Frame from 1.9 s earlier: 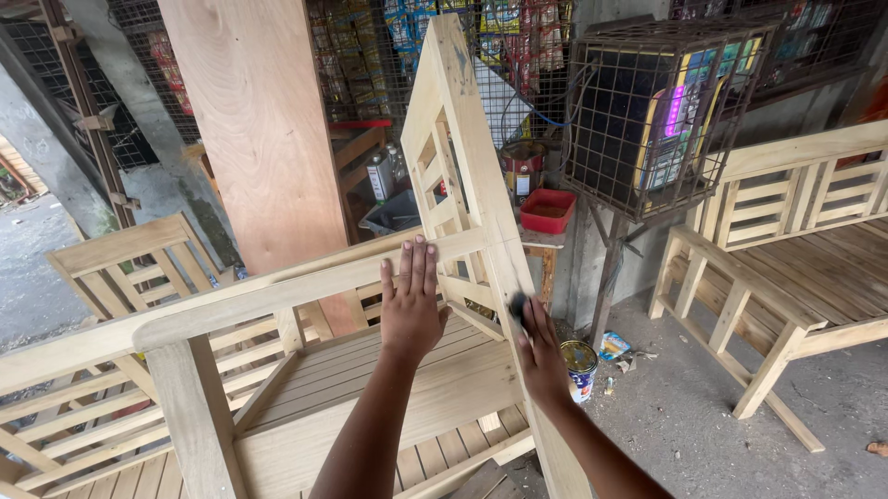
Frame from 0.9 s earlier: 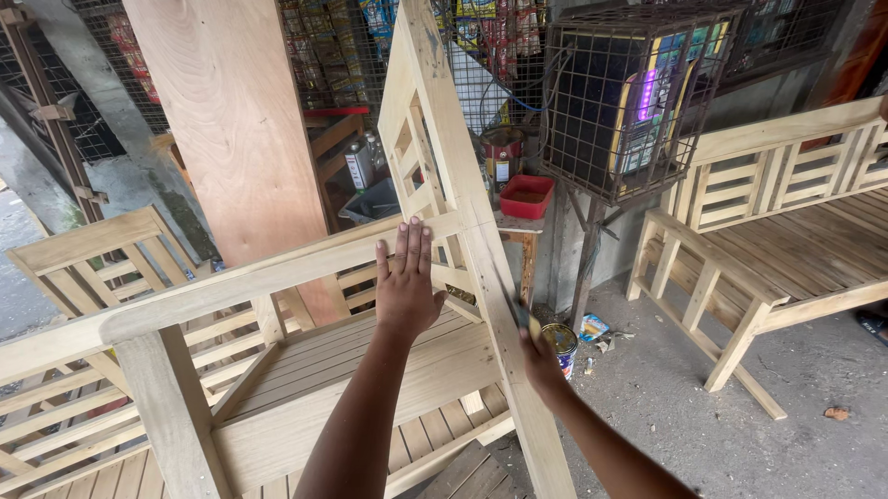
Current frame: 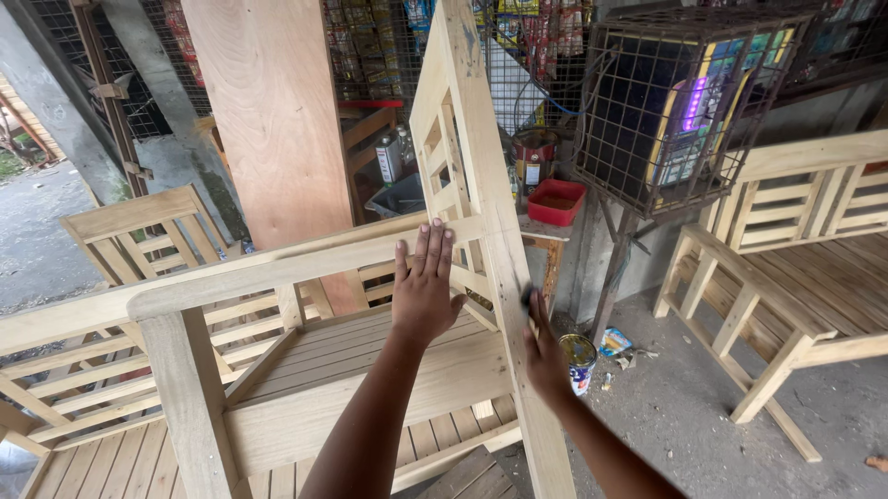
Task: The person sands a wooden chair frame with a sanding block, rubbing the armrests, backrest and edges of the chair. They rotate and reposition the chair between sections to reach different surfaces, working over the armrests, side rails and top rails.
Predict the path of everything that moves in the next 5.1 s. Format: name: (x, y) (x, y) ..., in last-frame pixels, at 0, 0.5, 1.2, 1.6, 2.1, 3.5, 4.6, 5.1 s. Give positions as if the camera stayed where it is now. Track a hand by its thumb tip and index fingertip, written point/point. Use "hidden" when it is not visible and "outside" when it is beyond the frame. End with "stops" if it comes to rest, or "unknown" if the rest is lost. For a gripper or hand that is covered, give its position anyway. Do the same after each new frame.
dark gray sandpaper piece: (529, 301) (492, 215) (457, 199) (438, 146) (481, 161) (450, 48) (443, 15) (453, 43)
left hand: (466, 298)/(445, 232) (471, 254)/(466, 224) (466, 232)/(440, 200) (457, 201)/(434, 179) (469, 163)/(437, 130) (457, 66)/(433, 28) (450, 34)/outside (462, 54)/(437, 4)
right hand: (529, 328)/(538, 298) (492, 245)/(500, 211) (465, 225)/(458, 185) (448, 175)/(442, 133) (492, 167)/(489, 165) (454, 151)/(468, 109) (457, 141)/(467, 104) (457, 140)/(469, 101)

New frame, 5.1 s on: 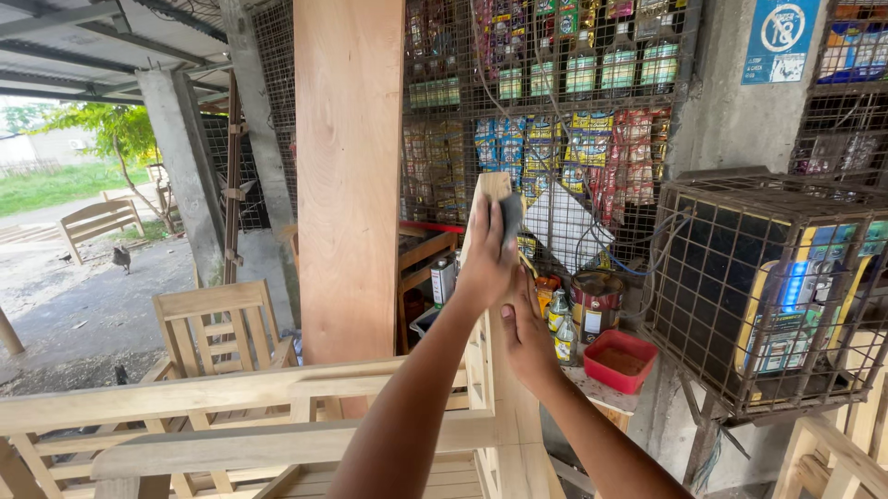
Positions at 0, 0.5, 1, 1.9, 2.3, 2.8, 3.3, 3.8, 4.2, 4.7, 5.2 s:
dark gray sandpaper piece: (509, 219) (511, 221) (516, 237) (514, 231) (511, 191) (509, 230) (504, 223) (488, 259) (457, 247) (461, 231) (456, 211)
left hand: (517, 230)/(496, 185) (517, 233)/(502, 189) (520, 253)/(512, 206) (517, 239)/(503, 196) (516, 197)/(499, 160) (515, 231)/(508, 201) (513, 236)/(508, 205) (492, 272)/(487, 235) (515, 233)/(513, 202) (514, 220)/(510, 194) (514, 203)/(511, 180)
right hand: (506, 307)/(523, 269) (505, 308)/(516, 265) (493, 344)/(502, 300) (509, 340)/(519, 299) (508, 342)/(520, 298) (509, 344)/(528, 306) stops

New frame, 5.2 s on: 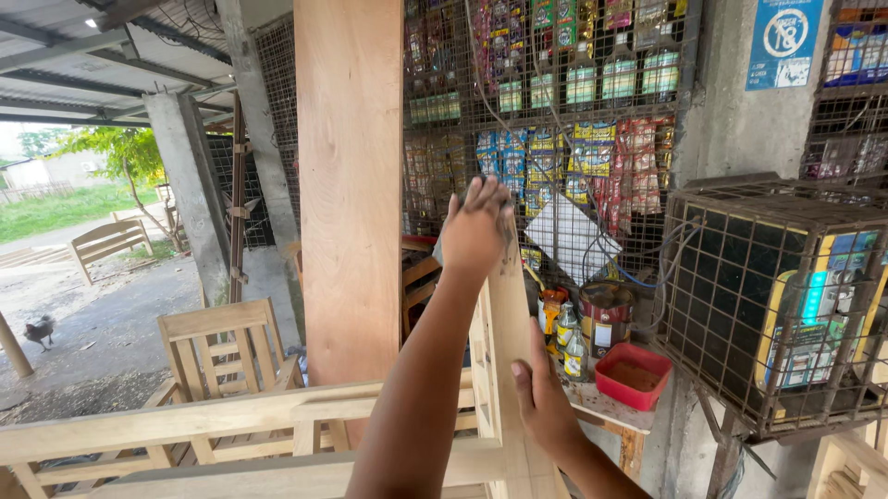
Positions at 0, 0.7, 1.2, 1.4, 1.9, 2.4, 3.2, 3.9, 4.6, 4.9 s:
dark gray sandpaper piece: (455, 229) (465, 251) (482, 255) (458, 232) (454, 235) (454, 272) (453, 242) (462, 229) (463, 244) (458, 250)
left hand: (514, 219)/(511, 195) (466, 233)/(485, 236) (491, 247)/(488, 220) (506, 203)/(499, 180) (505, 212)/(498, 192) (512, 226)/(502, 200) (517, 213)/(503, 186) (520, 213)/(518, 195) (520, 225)/(514, 203) (518, 232)/(513, 208)

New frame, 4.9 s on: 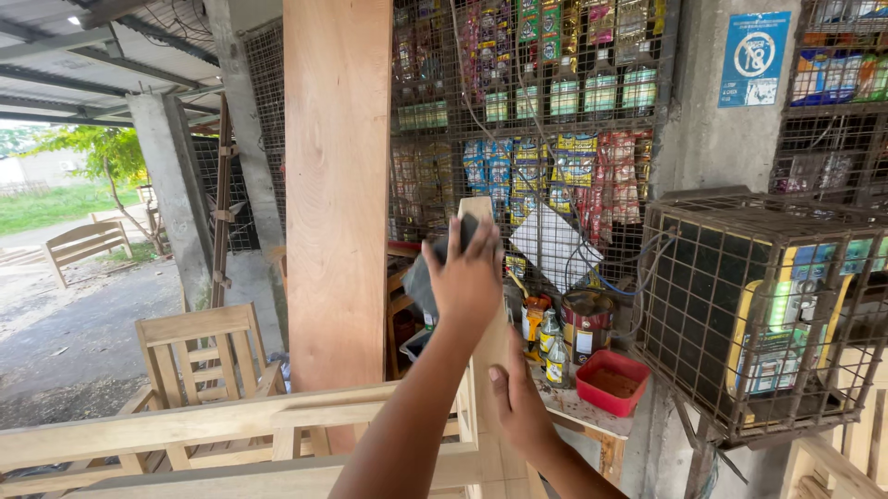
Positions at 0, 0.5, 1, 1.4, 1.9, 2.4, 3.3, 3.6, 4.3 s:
dark gray sandpaper piece: (440, 258) (439, 274) (441, 260) (445, 270) (444, 279) (440, 269) (453, 247) (467, 296) (473, 337)
left hand: (498, 241)/(494, 217) (497, 244)/(493, 223) (495, 242)/(490, 222) (497, 258)/(497, 232) (490, 287)/(489, 264) (487, 275)/(487, 257) (481, 270)/(479, 248) (499, 309)/(496, 282) (506, 350)/(505, 317)
right hand: (494, 371)/(511, 330) (490, 370)/(510, 326) (490, 367)/(508, 325) (489, 366)/(507, 325) (491, 368)/(508, 327) (494, 370)/(509, 327) (496, 368)/(507, 327) (498, 368)/(507, 325) (506, 432)/(506, 396)

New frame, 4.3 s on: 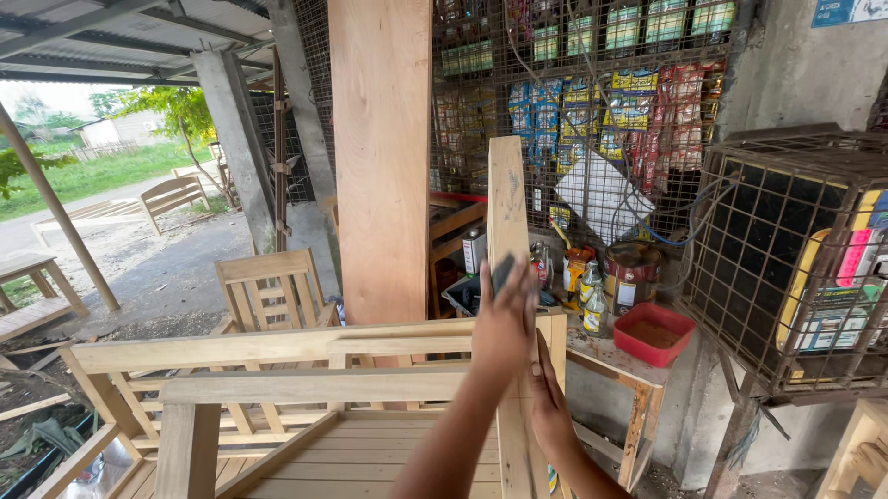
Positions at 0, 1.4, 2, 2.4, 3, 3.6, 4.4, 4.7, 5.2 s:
dark gray sandpaper piece: (502, 277) (476, 422) (471, 414) outside outside outside (474, 493) (589, 380) (560, 341)
unfinished wooden armchair: (402, 423) (402, 423) (402, 423) (402, 423) (402, 423) (402, 423) (402, 423) (402, 423) (432, 474)
left hand: (534, 290)/(535, 259) (537, 412)/(530, 376) (530, 416)/(529, 382) outside outside outside (534, 476)/(526, 440) (585, 388)/(578, 377) (492, 349)/(477, 318)
right hand: (535, 368)/(537, 336) (548, 385)/(529, 376) (554, 420)/(530, 424) (565, 458)/(539, 467) outside (580, 446)/(548, 461) (545, 418)/(517, 426) (573, 399)/(549, 371) (566, 339)/(583, 364)

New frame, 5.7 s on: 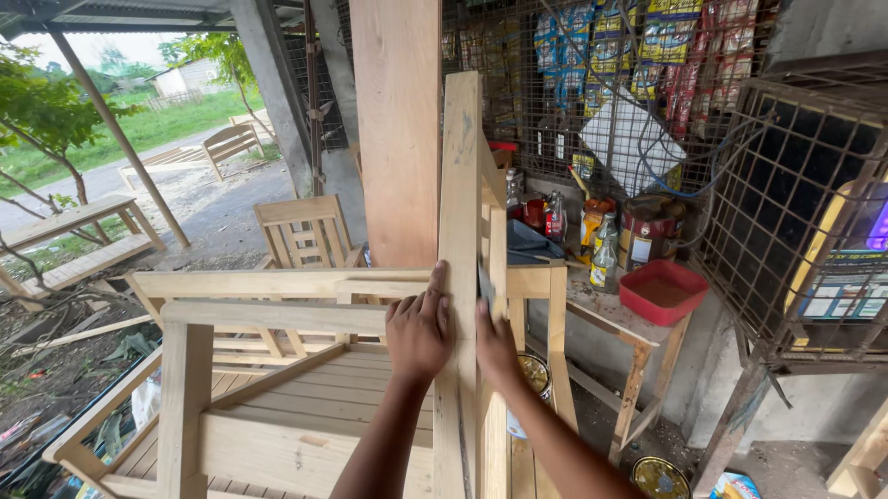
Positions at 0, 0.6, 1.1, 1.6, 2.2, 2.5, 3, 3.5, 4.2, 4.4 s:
dark gray sandpaper piece: (486, 288) (488, 301) (493, 319) (545, 316) (480, 290) (473, 265) (494, 256) (453, 243) (442, 240) (427, 242)
unfinished wooden armchair: (368, 388) (363, 390) (358, 427) (353, 461) (368, 462) (377, 493) (372, 463) (372, 443) (369, 485) (373, 498)
left hand: (440, 297)/(437, 260) (469, 293)/(433, 251) (475, 314)/(413, 300) (438, 398)/(381, 389) (428, 416)/(358, 413) (411, 408)/(335, 411) (427, 340)/(355, 360) (360, 342)/(286, 335) (152, 461)/outside outside
right hand: (482, 309)/(473, 330) (486, 317)/(487, 349) (503, 319)/(489, 331) (564, 302)/(549, 309) (488, 266)/(480, 282) (489, 252)/(474, 249) (500, 243)/(494, 234) (450, 226)/(450, 246) (448, 218)/(443, 228) (438, 216)/(414, 230)

